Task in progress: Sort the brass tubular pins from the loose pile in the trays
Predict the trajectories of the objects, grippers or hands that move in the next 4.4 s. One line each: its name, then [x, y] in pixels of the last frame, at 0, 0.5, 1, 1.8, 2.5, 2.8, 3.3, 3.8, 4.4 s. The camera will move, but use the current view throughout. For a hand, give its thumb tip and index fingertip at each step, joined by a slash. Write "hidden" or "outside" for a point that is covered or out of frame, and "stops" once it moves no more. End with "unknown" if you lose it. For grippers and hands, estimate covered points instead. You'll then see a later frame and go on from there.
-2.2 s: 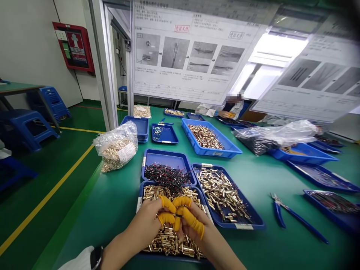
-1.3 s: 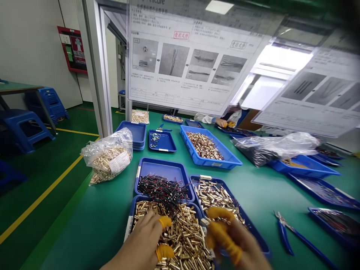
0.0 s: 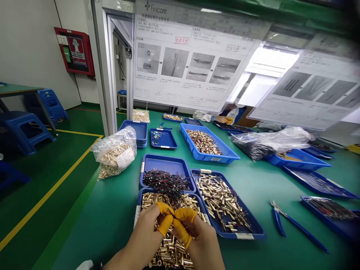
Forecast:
brass tubular pin: hidden hidden [165, 212] [167, 215] [170, 224] [176, 221] [175, 227] hidden hidden
left hand: [168, 216]/[173, 221] [169, 216]/[174, 217] [169, 213]/[168, 208] [170, 215]/[175, 216] [163, 227]/[175, 229] [165, 221]/[171, 220] [174, 224]/[175, 229] [161, 237]/[172, 233] [154, 235]/[172, 235]
right hand: [169, 225]/[172, 221] [177, 219]/[177, 224] [173, 221]/[174, 224] [178, 222]/[171, 225] [176, 222]/[182, 231] [187, 211]/[176, 216] [175, 220]/[173, 224] [215, 198]/[216, 197] [155, 181]/[146, 184]

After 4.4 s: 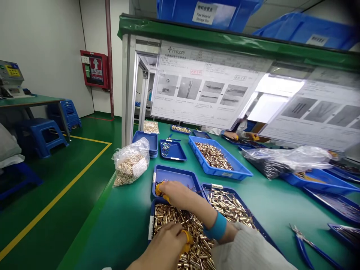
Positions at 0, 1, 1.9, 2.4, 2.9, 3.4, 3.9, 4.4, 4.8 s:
thin black and red wire: hidden [213, 223] [189, 227] [200, 229] [196, 232] [194, 234] [196, 238] [194, 231] [192, 231]
left hand: [168, 248]/[186, 250] [180, 221]/[182, 223] [177, 223]/[185, 224] [164, 239]/[177, 247] [176, 238]/[183, 246] [190, 235]/[193, 233] [198, 240]/[194, 233] [186, 230]/[186, 223] [186, 229]/[187, 223]
right hand: [168, 192]/[159, 195] [214, 234]/[220, 225] [194, 234]/[193, 235] [201, 238]/[200, 229] [196, 240]/[192, 235] [192, 238]/[196, 238] [199, 242]/[194, 245] [193, 237]/[197, 246] [196, 235]/[188, 234]

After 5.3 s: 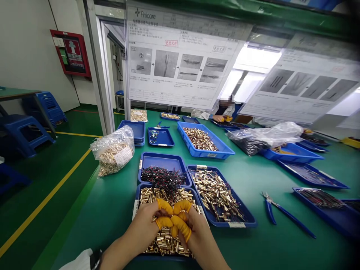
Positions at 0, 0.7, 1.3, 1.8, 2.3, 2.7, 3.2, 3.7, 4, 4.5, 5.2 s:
thin black and red wire: hidden hidden hidden hidden [171, 209] [170, 210] [171, 214] [180, 212] [173, 210] [172, 213] [172, 210]
left hand: [168, 219]/[173, 219] [163, 222]/[166, 225] [145, 210]/[157, 206] [151, 194]/[154, 189] [167, 211]/[169, 202] [166, 213]/[165, 209] [164, 207]/[163, 205] [156, 209]/[165, 215] [168, 214]/[168, 210] [165, 211]/[169, 212] [163, 210]/[168, 209]
right hand: [168, 217]/[177, 224] [167, 222]/[174, 211] [214, 199]/[216, 200] [174, 212]/[171, 207] [171, 216]/[175, 216] [170, 215]/[171, 219] [171, 220]/[175, 228] [178, 205]/[179, 221] [175, 212]/[171, 213] [174, 215]/[171, 215] [176, 213]/[174, 212]

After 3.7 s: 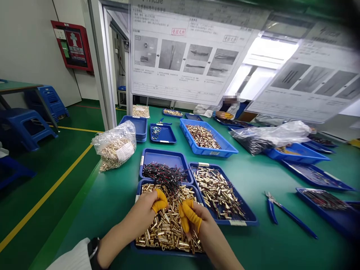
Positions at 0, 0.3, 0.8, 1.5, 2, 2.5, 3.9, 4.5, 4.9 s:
thin black and red wire: [182, 209] [174, 207] [174, 210] [174, 207] hidden hidden hidden hidden hidden
left hand: [158, 205]/[166, 211] [170, 210]/[169, 206] [167, 208]/[170, 209] [164, 206]/[170, 205] [164, 212]/[171, 215] [168, 215]/[170, 216] [169, 209]/[168, 201] [151, 216]/[163, 218] [161, 208]/[169, 208]
right hand: [180, 202]/[181, 218] [177, 209]/[173, 210] [176, 212]/[173, 211] [178, 210]/[175, 209] [171, 213]/[180, 225] [178, 212]/[181, 210] [172, 214]/[174, 221] [180, 206]/[181, 209] [179, 210]/[176, 216]

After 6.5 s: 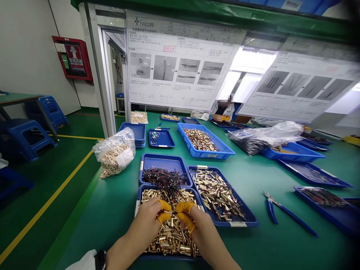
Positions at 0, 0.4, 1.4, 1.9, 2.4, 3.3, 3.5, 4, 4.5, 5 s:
left hand: [162, 213]/[170, 215] [161, 220]/[171, 228] [166, 209]/[173, 212] [170, 217]/[170, 217] [170, 215]/[173, 218] [157, 216]/[167, 227] [154, 218]/[166, 223] [157, 213]/[170, 210] [156, 213]/[169, 211] [160, 211]/[170, 216]
right hand: [184, 215]/[181, 223] [171, 222]/[177, 223] [176, 209]/[174, 219] [178, 210]/[177, 209] [173, 219]/[173, 225] [179, 210]/[176, 207] [176, 210]/[178, 217] [177, 214]/[173, 218] [177, 212]/[172, 211] [174, 215]/[174, 219]

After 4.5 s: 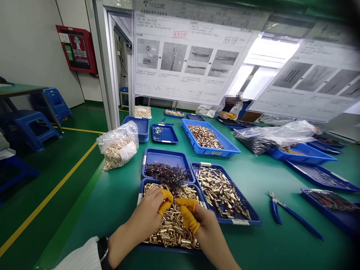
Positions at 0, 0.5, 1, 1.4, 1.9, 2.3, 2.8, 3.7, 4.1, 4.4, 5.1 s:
left hand: [158, 206]/[171, 205] [162, 205]/[173, 210] [166, 205]/[173, 206] [157, 214]/[166, 219] [161, 204]/[174, 202] [151, 205]/[166, 204] [174, 204]/[177, 201] [173, 205]/[175, 211] [172, 200]/[173, 204] [173, 204]/[176, 208] [169, 208]/[174, 212]
right hand: [180, 206]/[175, 205] [176, 209]/[176, 213] [180, 206]/[181, 208] [170, 217]/[177, 218] unknown

